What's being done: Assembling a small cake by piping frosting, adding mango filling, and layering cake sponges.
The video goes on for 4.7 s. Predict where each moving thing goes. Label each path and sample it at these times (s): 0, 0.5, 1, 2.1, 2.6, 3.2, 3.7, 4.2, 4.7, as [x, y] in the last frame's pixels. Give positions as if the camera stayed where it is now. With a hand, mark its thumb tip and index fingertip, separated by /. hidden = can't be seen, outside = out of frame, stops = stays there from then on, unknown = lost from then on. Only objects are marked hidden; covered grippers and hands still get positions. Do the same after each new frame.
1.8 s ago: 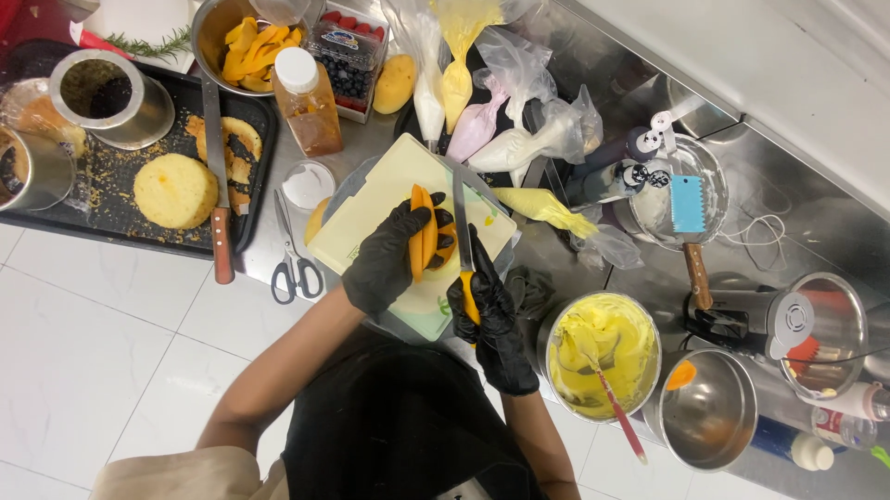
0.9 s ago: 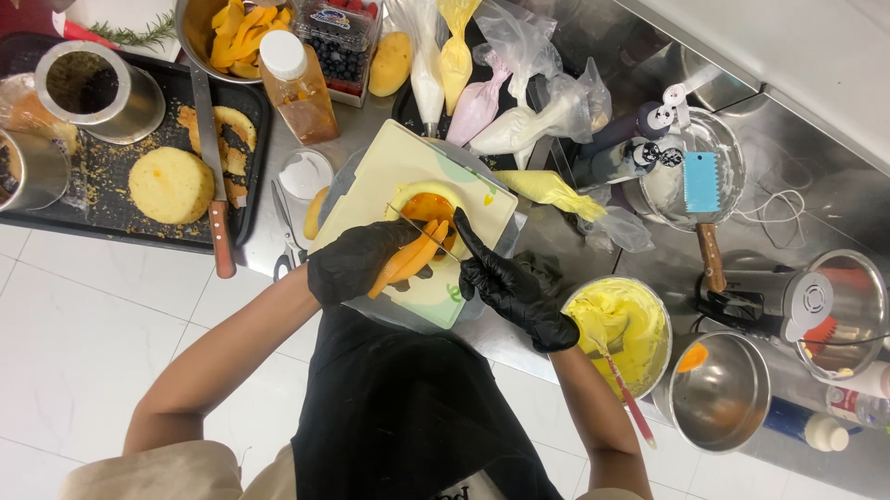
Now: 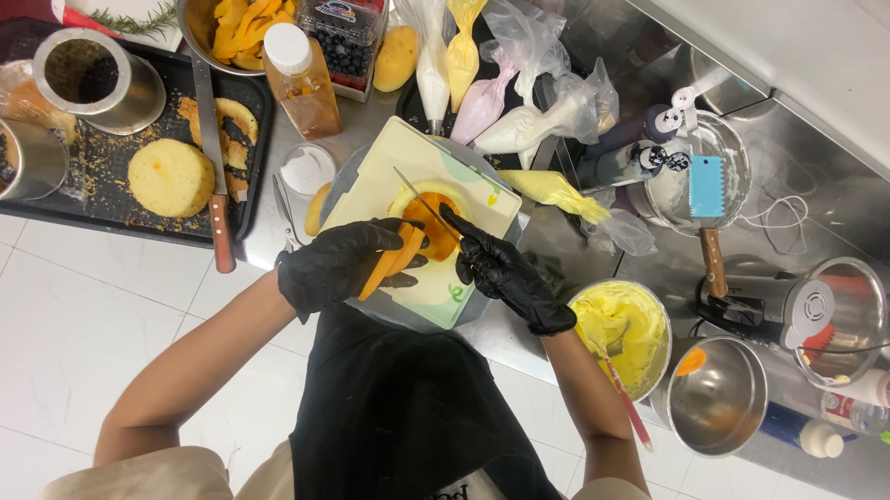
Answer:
yellow-handled knife: [437, 214] [431, 247] [437, 244] [438, 229] [428, 225] [428, 210] [425, 230] [422, 222] [441, 215]
mango slices: [394, 258] [406, 262] [402, 266] [397, 265] [399, 274] [383, 270] [397, 279] [409, 287] [384, 276]
left hand: [397, 241]/[416, 229] [423, 252]/[434, 254] [412, 243]/[428, 243] [410, 235]/[422, 224] [417, 230]/[428, 234] [390, 228]/[409, 220] [412, 228]/[421, 226] [414, 234]/[428, 234] [392, 231]/[404, 217]
right hand: [462, 247]/[444, 216] [462, 277]/[449, 233] [460, 282]/[449, 231] [464, 262]/[449, 218] [448, 259]/[445, 213] [455, 235]/[444, 201] [449, 261]/[440, 220] [440, 262]/[441, 213] [463, 241]/[446, 210]

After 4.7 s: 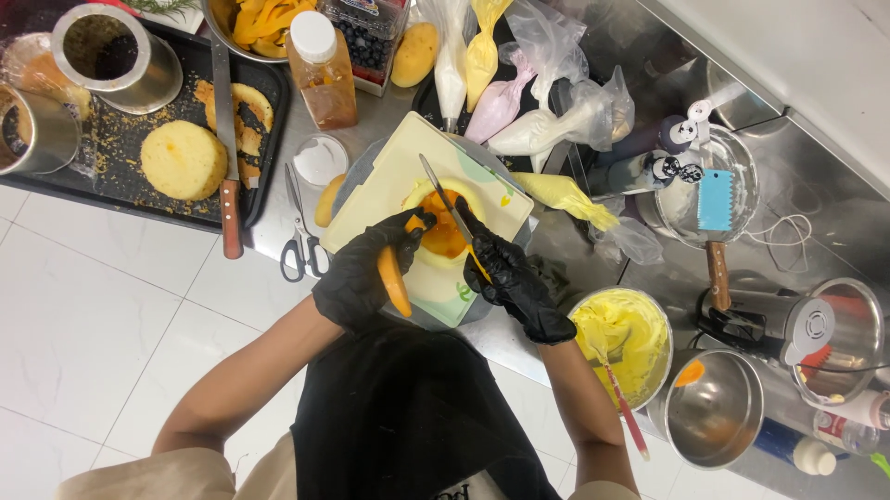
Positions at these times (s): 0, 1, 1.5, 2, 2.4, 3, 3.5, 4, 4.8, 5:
yellow-handled knife: [453, 214] [438, 230] [467, 226] [511, 204] [449, 228] [447, 243] [444, 231] [438, 246] [442, 250] [436, 253]
mango slices: [392, 272] [420, 288] [410, 256] [439, 244] [434, 273] [436, 258] [423, 249] [438, 248] [426, 251] [435, 249]
left hand: [403, 228]/[415, 214] [429, 233]/[442, 234] [423, 191]/[439, 184] [414, 215]/[437, 171] [444, 267]/[459, 273] [437, 249]/[450, 255] [426, 252]/[430, 276] [428, 255]/[445, 263] [423, 246]/[432, 249] [429, 256]/[437, 262]
right hand: [474, 242]/[457, 210] [452, 267]/[455, 217] [485, 246]/[471, 224] [473, 256]/[471, 240] [468, 271]/[466, 231] [472, 276]/[465, 224] [465, 267]/[455, 225] [469, 273]/[455, 235] [470, 277]/[459, 240] [463, 284]/[455, 241]

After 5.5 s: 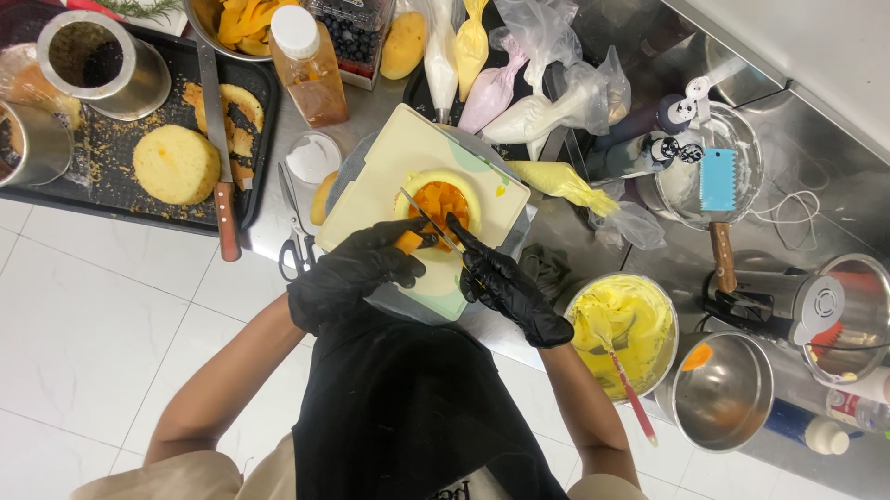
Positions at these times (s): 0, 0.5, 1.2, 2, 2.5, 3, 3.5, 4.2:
yellow-handled knife: [441, 233] [426, 247] [432, 231] [418, 244] [426, 227] [444, 220] [419, 207] [403, 222]
mango slices: [409, 242] [423, 240] [383, 225] [424, 239] [388, 227] [370, 210] [381, 214] [419, 226]
left hand: [413, 258]/[424, 234] [410, 252]/[420, 245] [388, 249]/[404, 217] [411, 245]/[426, 238] [392, 238]/[407, 216] [363, 220]/[380, 198] [364, 220]/[380, 210] [402, 240]/[414, 231]
right hand: [470, 259]/[452, 225] [461, 280]/[449, 238] [458, 255]/[443, 222] [448, 273]/[438, 227] [453, 261]/[443, 229] [444, 259]/[457, 204] [424, 251]/[443, 186] [434, 259]/[428, 211]

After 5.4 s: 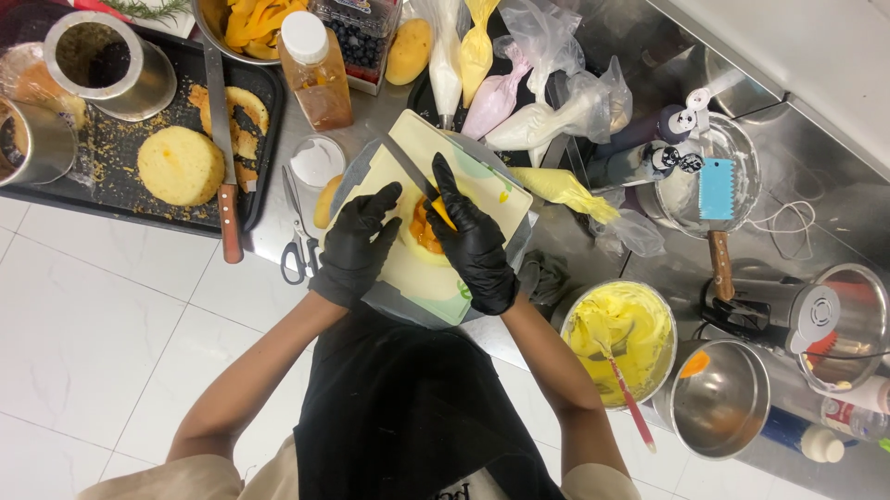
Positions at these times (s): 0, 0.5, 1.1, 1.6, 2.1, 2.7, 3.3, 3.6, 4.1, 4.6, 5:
yellow-handled knife: [423, 186] [509, 165] [545, 274] [553, 266] [505, 305] stops
pale yellow frosting piping bag: [574, 194] [574, 194] [574, 194] [574, 194] [570, 187] [649, 237] [542, 220] [549, 203] [549, 216] [542, 240] [553, 232]
small round frosted cake: [434, 224] [434, 224] [434, 224] [434, 224] [434, 224] [443, 214] [453, 223] stops
left hand: [398, 225]/[397, 189] [418, 229]/[413, 191] [429, 205]/[419, 156] [441, 211]/[438, 150] [317, 203]/[283, 168] [306, 264]/[351, 258] [304, 262]/[353, 258] [306, 266]/[355, 261] [303, 263]/[348, 261] stops
right hand: [432, 218]/[439, 170] [500, 208]/[521, 167] [514, 307]/[541, 281] [508, 289]/[534, 264] [602, 181]/[576, 174] [672, 218]/[653, 191] [543, 201]/[550, 171] [557, 197]/[558, 177] [546, 208]/[562, 195] [531, 218]/[544, 204] [553, 214]/[568, 204]

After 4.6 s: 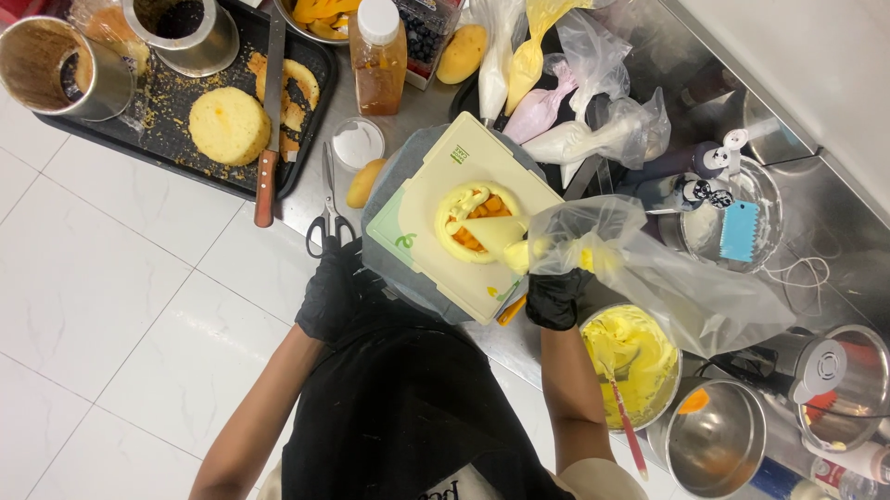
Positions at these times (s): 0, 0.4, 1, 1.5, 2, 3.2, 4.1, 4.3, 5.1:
pale yellow frosting piping bag: [559, 253] [571, 247] [572, 257] [589, 255] [592, 264] [606, 295] [600, 304] [599, 298] [605, 287]
square cream cake board: [467, 218] [467, 215] [468, 218] [469, 216] [469, 216] [467, 228] [457, 230] [451, 232] [452, 209]
small round frosted cake: [478, 221] [477, 221] [474, 222] [476, 220] [477, 220] [475, 225] [462, 227] [459, 225] [465, 211]
left hand: [327, 236]/[366, 241] [329, 240]/[366, 243] [322, 233]/[360, 239] [322, 231]/[361, 236] [320, 230]/[359, 232] [346, 245]/[385, 260] [331, 240]/[375, 245] [305, 229]/[354, 226] [318, 233]/[368, 236]
right hand: [549, 232]/[563, 220] [570, 231]/[587, 224] [581, 235]/[595, 232] [590, 236]/[621, 231] [594, 261]/[611, 256] [615, 278]/[588, 279] [606, 285]/[576, 289] [606, 279]/[582, 285] [611, 264]/[590, 264]

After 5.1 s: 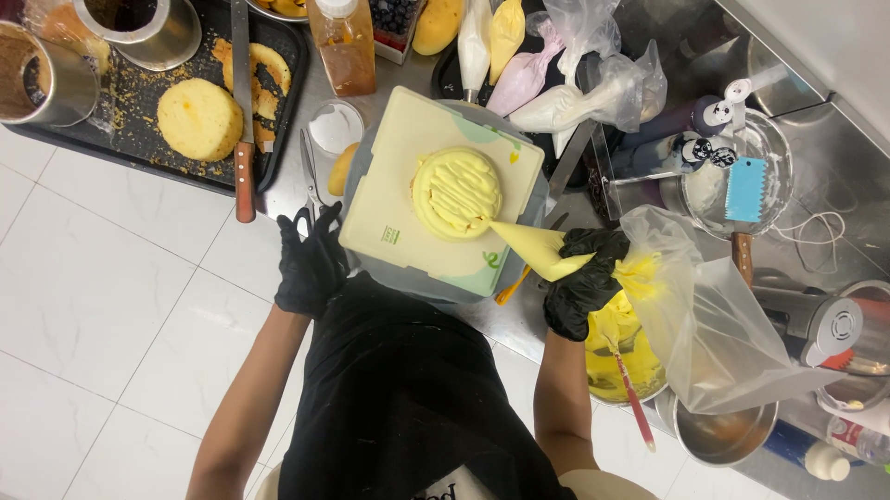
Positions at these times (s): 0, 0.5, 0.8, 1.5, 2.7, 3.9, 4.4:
pale yellow frosting piping bag: [598, 264] [605, 257] [617, 257] [612, 235] [601, 222] [609, 240] [610, 234]
square cream cake board: [442, 192] [456, 192] [456, 196] [449, 210] [444, 196] [455, 201] [446, 210]
left hand: [305, 225]/[359, 225] [288, 218]/[354, 213] [318, 231]/[369, 234] [311, 230]/[357, 234] [325, 234]/[366, 233] [301, 229]/[359, 228] [339, 244]/[351, 233]
right hand: [610, 239]/[587, 240] [620, 234]/[604, 235] [642, 231]/[617, 232] [637, 221]/[616, 217] [620, 205]/[596, 211] [634, 220]/[611, 225] [632, 215]/[621, 213]

